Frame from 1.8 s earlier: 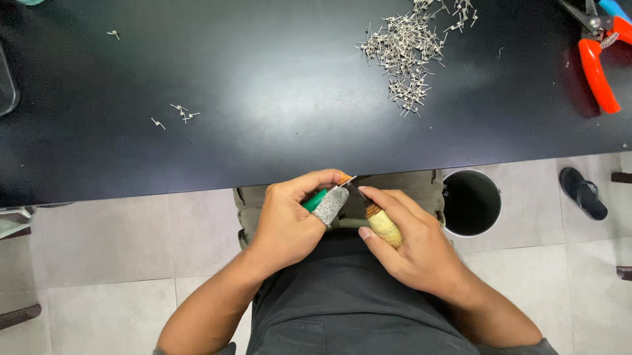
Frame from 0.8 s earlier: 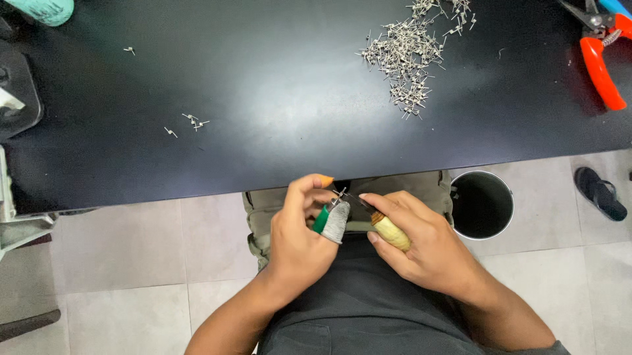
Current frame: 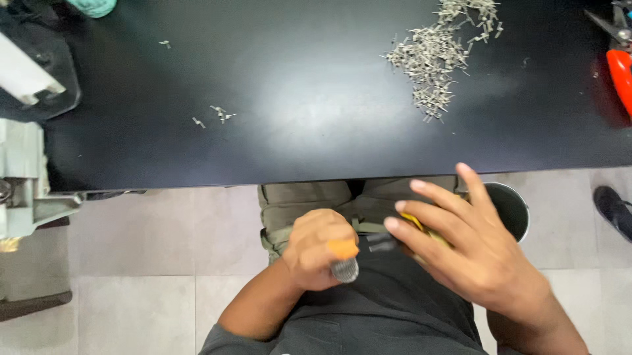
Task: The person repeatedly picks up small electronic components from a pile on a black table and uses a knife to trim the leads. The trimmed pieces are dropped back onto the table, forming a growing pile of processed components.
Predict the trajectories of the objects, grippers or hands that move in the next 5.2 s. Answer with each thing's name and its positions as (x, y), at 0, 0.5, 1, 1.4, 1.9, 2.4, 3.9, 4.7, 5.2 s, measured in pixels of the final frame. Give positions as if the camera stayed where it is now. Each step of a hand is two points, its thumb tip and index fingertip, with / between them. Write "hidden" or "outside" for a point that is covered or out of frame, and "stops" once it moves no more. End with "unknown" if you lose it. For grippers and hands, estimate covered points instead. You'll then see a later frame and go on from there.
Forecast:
knife with pale wrapped handle: (413, 237) (406, 266) (428, 231) (534, 109) (448, 109) (532, 97) (398, 213) stops
green-handled pin tool: hidden hidden hidden (221, 168) (208, 144) (380, 181) (337, 194) (330, 196) (331, 195)
small metal component with leads: (354, 239) (351, 281) (339, 272) (304, 224) (265, 170) (229, 122) stops
left hand: (352, 260)/(346, 248) (340, 271)/(336, 283) (337, 247)/(323, 272) (237, 151)/(227, 131) (223, 121)/(199, 100) (383, 181)/(399, 165) (357, 190)/(368, 168) (355, 192)/(367, 185) (336, 186)/(359, 170)
right hand: (411, 240)/(394, 225) (407, 264)/(381, 259) (419, 238)/(406, 224) (473, 131)/(531, 70) (446, 124)/(447, 107) (470, 100)/(495, 86) (382, 224)/(382, 184) stops

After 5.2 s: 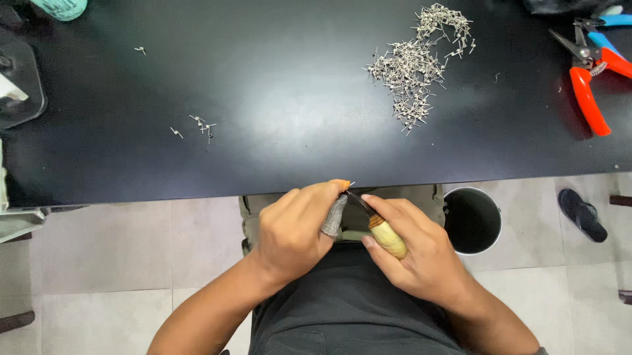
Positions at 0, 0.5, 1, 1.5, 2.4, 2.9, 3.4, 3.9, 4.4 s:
knife with pale wrapped handle: (380, 228) (381, 226) (380, 229) (379, 234) (379, 237) (376, 236) (425, 231) (433, 129) (415, 106)
green-handled pin tool: (315, 209) (316, 207) (322, 207) (320, 208) (328, 212) (320, 208) (316, 207) (176, 165) (252, 209)
small metal component with leads: (349, 187) (354, 186) (355, 192) (353, 196) (354, 195) (352, 194) (349, 195) (208, 137) hidden
bunch of small metal components: (412, 109) (412, 109) (412, 109) (412, 109) (412, 109) (412, 109) (412, 109) (412, 109) (394, 115)
left hand: (320, 200)/(343, 184) (349, 201)/(355, 192) (340, 207)/(357, 198) (333, 212)/(353, 199) (337, 209)/(350, 193) (336, 209)/(353, 197) (317, 216)/(346, 196) (190, 161)/(186, 117) (276, 199)/(280, 178)
right hand: (366, 236)/(364, 197) (368, 235)/(368, 198) (367, 241)/(365, 202) (365, 248)/(365, 207) (366, 251)/(367, 209) (365, 251)/(366, 208) (403, 241)/(404, 198) (425, 134)/(426, 123) (410, 118)/(406, 102)

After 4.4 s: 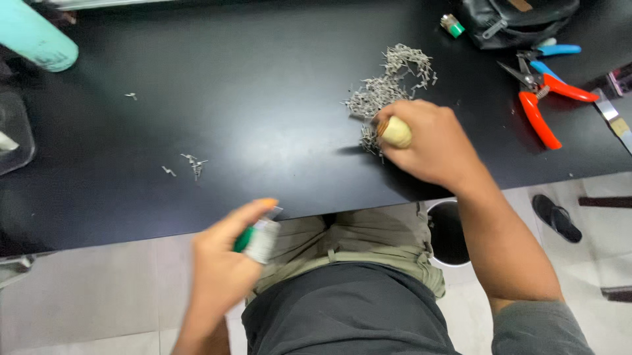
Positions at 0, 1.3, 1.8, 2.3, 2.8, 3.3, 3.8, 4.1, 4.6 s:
knife with pale wrapped handle: (389, 130) (386, 158) (419, 119) (415, 218) (382, 247) (374, 244) (372, 242) (371, 243) (371, 249)
green-handled pin tool: (246, 237) (300, 243) (326, 242) (345, 246) (312, 229) (318, 231) stops
small metal component with leads: hidden hidden hidden (371, 234) (337, 205) (346, 212) (348, 203) (347, 205) (341, 216)
left hand: (268, 225)/(271, 204) (315, 242)/(325, 218) (344, 241)/(354, 221) (351, 248)/(368, 231) (337, 223)/(339, 204) (339, 227)/(348, 207) (313, 225)/(342, 202) (319, 216)/(339, 203) (326, 231)/(341, 217)
right hand: (386, 141)/(381, 127) (378, 165)/(380, 155) (386, 146)/(398, 126) (376, 231)/(389, 214) (368, 260)/(368, 217) (363, 255)/(359, 219) (363, 254)/(361, 218) (361, 254)/(359, 219) (360, 259)/(357, 224)

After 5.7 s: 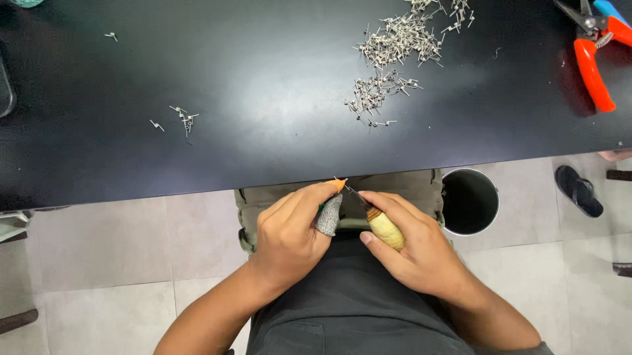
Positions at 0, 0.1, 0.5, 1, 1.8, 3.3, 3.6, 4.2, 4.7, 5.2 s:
knife with pale wrapped handle: (378, 219) (378, 220) (382, 228) (381, 232) (383, 224) (387, 223) (386, 225) (386, 225) (385, 227) (379, 230)
small metal component with leads: (344, 181) (345, 184) (347, 194) (347, 192) (347, 188) (349, 184) (356, 189) (353, 188) (348, 192) (338, 192)
left hand: (326, 197)/(338, 187) (326, 198)/(339, 189) (337, 199)/(344, 194) (343, 191)/(345, 189) (344, 201)/(352, 191) (326, 203)/(343, 187) (323, 209)/(348, 193) (325, 208)/(345, 194) (319, 215)/(337, 190) (341, 202)/(341, 199)
right hand: (365, 235)/(361, 194) (365, 236)/(360, 195) (368, 240)/(362, 204) (374, 241)/(375, 200) (369, 239)/(365, 198) (374, 238)/(370, 198) (372, 239)/(367, 199) (374, 238)/(367, 198) (373, 238)/(366, 200) (372, 240)/(364, 203)

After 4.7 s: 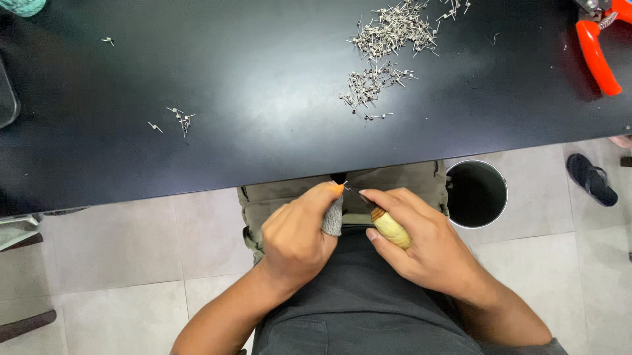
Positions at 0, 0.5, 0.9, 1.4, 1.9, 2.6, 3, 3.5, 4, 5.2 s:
knife with pale wrapped handle: (383, 220) (377, 223) (398, 230) (399, 265) (403, 243) (385, 116) (462, 131) (437, 195) (384, 213) (379, 217)
green-handled pin tool: hidden hidden hidden hidden hidden (141, 141) (334, 210) (358, 222) (313, 203) (311, 204)
small metal component with leads: (345, 185) (336, 186) (335, 223) (335, 297) (334, 278) (207, 128) stops
small metal component with leads: hidden hidden hidden hidden hidden hidden hidden (390, 213) (343, 177) (342, 182)
left hand: (315, 210)/(332, 184) (338, 196)/(338, 193) (329, 232)/(331, 215) (322, 294)/(314, 309) (325, 272)/(304, 288) (161, 123)/(133, 94) (346, 201)/(359, 185) (368, 224)/(386, 207) (340, 197)/(343, 174) (334, 194)/(344, 187)
right hand: (371, 231)/(363, 193) (371, 233)/(361, 197) (394, 228)/(379, 202) (396, 266)/(371, 267) (400, 245)/(370, 243) (392, 124)/(384, 113) (422, 152)/(436, 118) (393, 204)/(410, 187) (371, 231)/(369, 182) (369, 224)/(365, 189)

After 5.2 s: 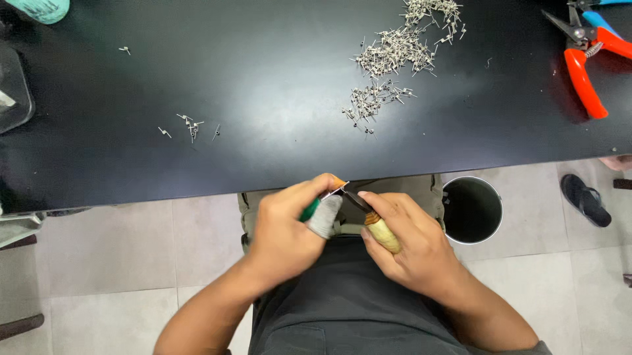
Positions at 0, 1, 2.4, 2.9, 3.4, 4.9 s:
knife with pale wrapped handle: (376, 224) (373, 228) (372, 244) (410, 130) (419, 97) (378, 217)
green-handled pin tool: (311, 208) (309, 205) (311, 205) (179, 165) (240, 182) (321, 202)
small metal component with leads: (342, 187) (342, 188) (344, 191) (210, 135) (208, 110) (208, 110)
left hand: (334, 199)/(343, 193) (325, 204)/(342, 195) (326, 207)/(344, 193) (196, 160)/(207, 135) (267, 169)/(266, 145) (344, 199)/(350, 178)
right hand: (366, 230)/(363, 196) (361, 242)/(360, 202) (362, 259)/(358, 218) (393, 145)/(400, 118) (391, 107)/(402, 91) (366, 230)/(366, 190)

